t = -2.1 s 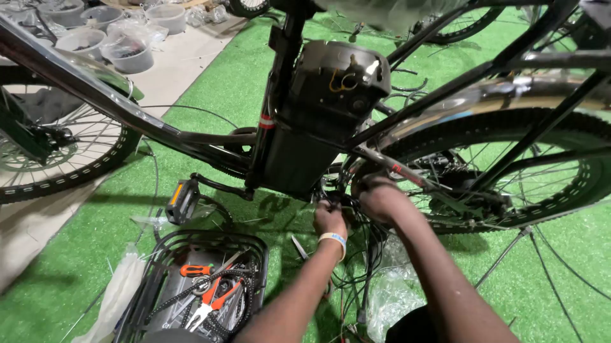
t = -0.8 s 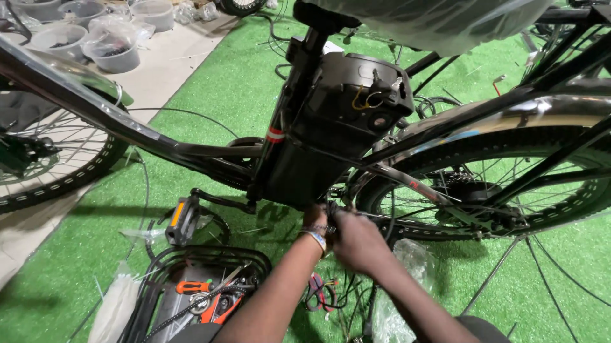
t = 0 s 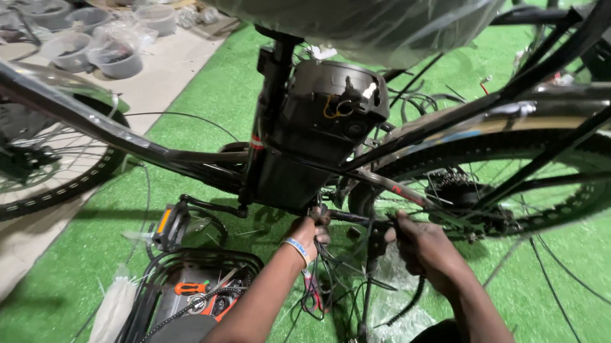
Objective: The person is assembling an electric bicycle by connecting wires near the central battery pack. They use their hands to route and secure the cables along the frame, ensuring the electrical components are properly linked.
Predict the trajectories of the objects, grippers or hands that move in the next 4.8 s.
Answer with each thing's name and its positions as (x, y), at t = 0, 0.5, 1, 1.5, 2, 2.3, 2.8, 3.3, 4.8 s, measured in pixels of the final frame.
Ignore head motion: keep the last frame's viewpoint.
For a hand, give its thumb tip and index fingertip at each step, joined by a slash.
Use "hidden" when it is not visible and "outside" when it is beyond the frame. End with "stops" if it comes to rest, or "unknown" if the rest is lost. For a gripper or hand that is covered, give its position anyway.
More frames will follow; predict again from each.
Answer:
black spiral cable wrap: (412, 297) (341, 216) (321, 210) (326, 215) (322, 214) (320, 219) (315, 215) (324, 215) (327, 218)
left hand: (316, 208)/(324, 211) (325, 208)/(327, 208) (325, 205)/(322, 213) (317, 208)/(317, 213) (309, 207)/(314, 214) (308, 214)/(320, 223) (311, 214)/(320, 218) (319, 213)/(328, 221) (313, 210)/(321, 219)
right hand: (397, 212)/(396, 242) (351, 211)/(344, 209) (327, 201)/(328, 211) (324, 203)/(324, 207) (325, 225)/(324, 195) (324, 226)/(323, 202) (314, 226)/(316, 205) (330, 226)/(324, 206) (334, 220)/(332, 216)

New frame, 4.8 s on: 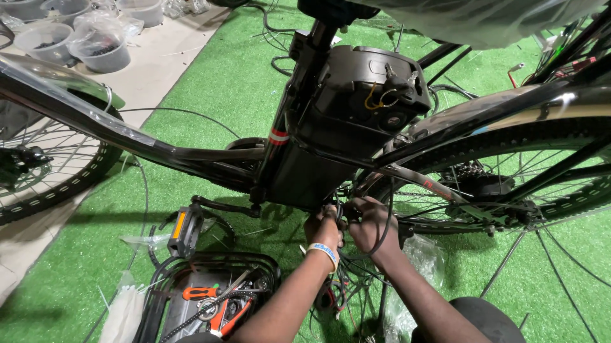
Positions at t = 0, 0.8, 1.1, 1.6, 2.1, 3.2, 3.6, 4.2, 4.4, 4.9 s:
black spiral cable wrap: (346, 215) (347, 215) (344, 217) (344, 227) (338, 230) (340, 217) (343, 215) (343, 224) (348, 216) (346, 243)
bundle of black electrical cables: (347, 267) (353, 263) (348, 263) (354, 264) (343, 265) (351, 266) (355, 268) (361, 280) (363, 279) (358, 267)
left hand: (330, 207)/(339, 217) (335, 204)/(341, 213) (335, 201)/(339, 211) (328, 203)/(342, 210) (329, 209)/(324, 214) (340, 209)/(336, 219) (343, 214)/(339, 222) (342, 206)/(339, 217) (344, 212)/(344, 216) (335, 207)/(347, 209)
right hand: (353, 217)/(350, 213) (357, 219)/(357, 218) (348, 220)/(349, 220) (338, 210)/(341, 218) (342, 215)/(342, 219) (344, 218)/(340, 219) (343, 220)/(342, 215) (349, 236)/(349, 229) (345, 224)/(348, 217) (344, 210)/(345, 216)

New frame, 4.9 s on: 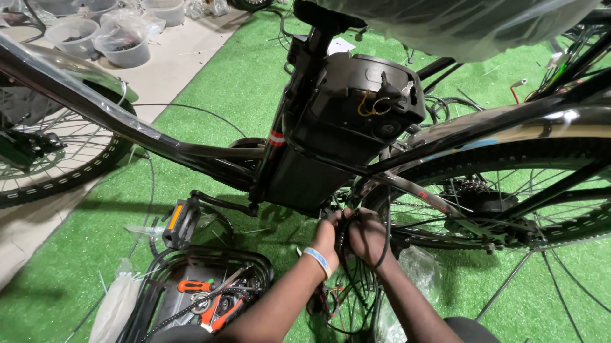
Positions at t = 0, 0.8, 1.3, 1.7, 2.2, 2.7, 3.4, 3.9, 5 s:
black spiral cable wrap: (343, 248) (362, 254) (350, 220) (344, 223) (338, 231) (341, 233) (344, 223) (341, 234) (359, 223)
bundle of black electrical cables: (353, 272) (344, 268) (343, 265) (342, 269) (337, 265) (344, 266) (341, 267) (342, 263) (334, 273)
left hand: (334, 211)/(346, 213) (337, 213)/(343, 218) (336, 214)/(349, 217) (337, 218)/(342, 223) (330, 221)/(338, 230) (331, 221)/(322, 219) (341, 210)/(347, 220) (346, 214)/(342, 219) (341, 219)/(337, 225)
right hand: (344, 214)/(345, 221) (402, 191)/(387, 195) (348, 229)/(350, 221) (347, 220)/(355, 216) (345, 235)/(343, 231) (337, 221)/(340, 226) (343, 226)/(342, 216) (366, 215)/(356, 207) (401, 233)/(403, 223)

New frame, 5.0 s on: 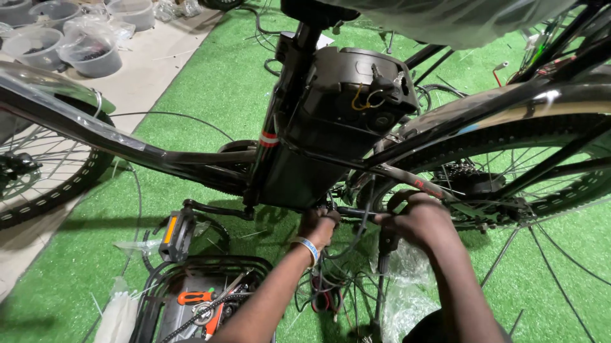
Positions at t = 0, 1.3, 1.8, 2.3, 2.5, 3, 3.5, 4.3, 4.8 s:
black spiral cable wrap: (351, 215) (331, 221) (330, 215) (336, 228) (345, 248) (335, 258) (353, 252) (334, 222) (333, 225)
bundle of black electrical cables: (330, 267) (332, 257) (335, 257) (339, 259) (336, 256) (340, 262) (334, 265) (335, 260) (334, 260)
left hand: (333, 213)/(329, 219) (322, 219)/(326, 218) (320, 215)/(319, 222) (335, 218)/(339, 220) (329, 215)/(324, 210) (345, 214)/(339, 225) (334, 216)/(336, 224) (333, 217)/(333, 220) (326, 224)/(327, 220)
right hand: (393, 222)/(394, 211) (337, 208)/(339, 209) (336, 216)/(338, 223) (350, 227)/(334, 206) (343, 215)/(334, 206) (352, 217)/(338, 213) (360, 210)/(357, 209) (340, 216)/(337, 215) (338, 224)/(340, 220)

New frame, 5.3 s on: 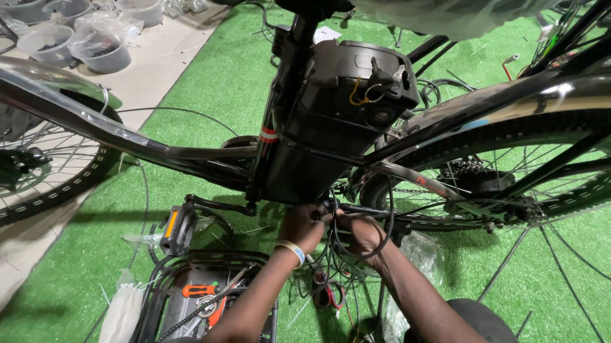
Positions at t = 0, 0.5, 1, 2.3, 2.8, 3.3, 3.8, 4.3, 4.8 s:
black spiral cable wrap: (332, 215) (339, 220) (381, 250) (335, 211) (333, 215) (336, 220) (318, 261) (327, 247) (326, 246)
left hand: (322, 218)/(325, 219) (345, 199)/(346, 222) (339, 212)/(335, 217) (330, 224)/(330, 222) (320, 212)/(328, 220) (333, 205)/(333, 220) (337, 207)/(336, 220) (327, 233)/(334, 224) (331, 234)/(334, 237)
right hand: (341, 213)/(339, 217) (337, 212)/(344, 220) (356, 226)/(350, 204) (348, 219)/(339, 219) (341, 214)/(340, 222) (350, 216)/(350, 220) (333, 206)/(333, 215) (335, 214)/(340, 214) (345, 220)/(344, 214)

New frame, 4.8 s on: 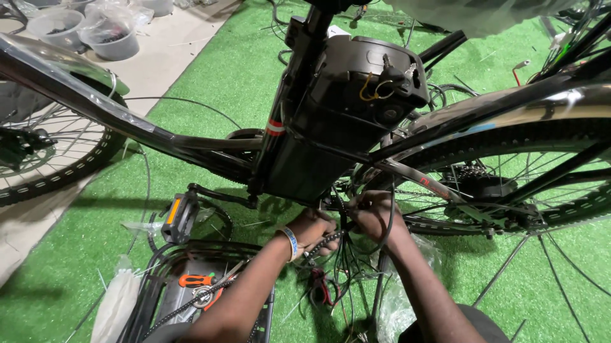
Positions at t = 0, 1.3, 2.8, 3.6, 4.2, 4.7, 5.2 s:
black spiral cable wrap: (327, 241) (341, 214) (337, 210) (343, 259) (342, 225) (338, 211) (337, 210)
left hand: (332, 230)/(335, 232) (342, 215)/(343, 221) (327, 204)/(325, 221) (327, 214)/(338, 216) (333, 218)/(338, 217) (328, 224)/(327, 219) (332, 219)/(335, 230)
right hand: (347, 216)/(346, 210) (343, 221)/(342, 210) (338, 218)/(340, 221) (341, 230)/(341, 218) (355, 227)/(353, 217) (345, 231)/(341, 234) (335, 226)/(335, 225)

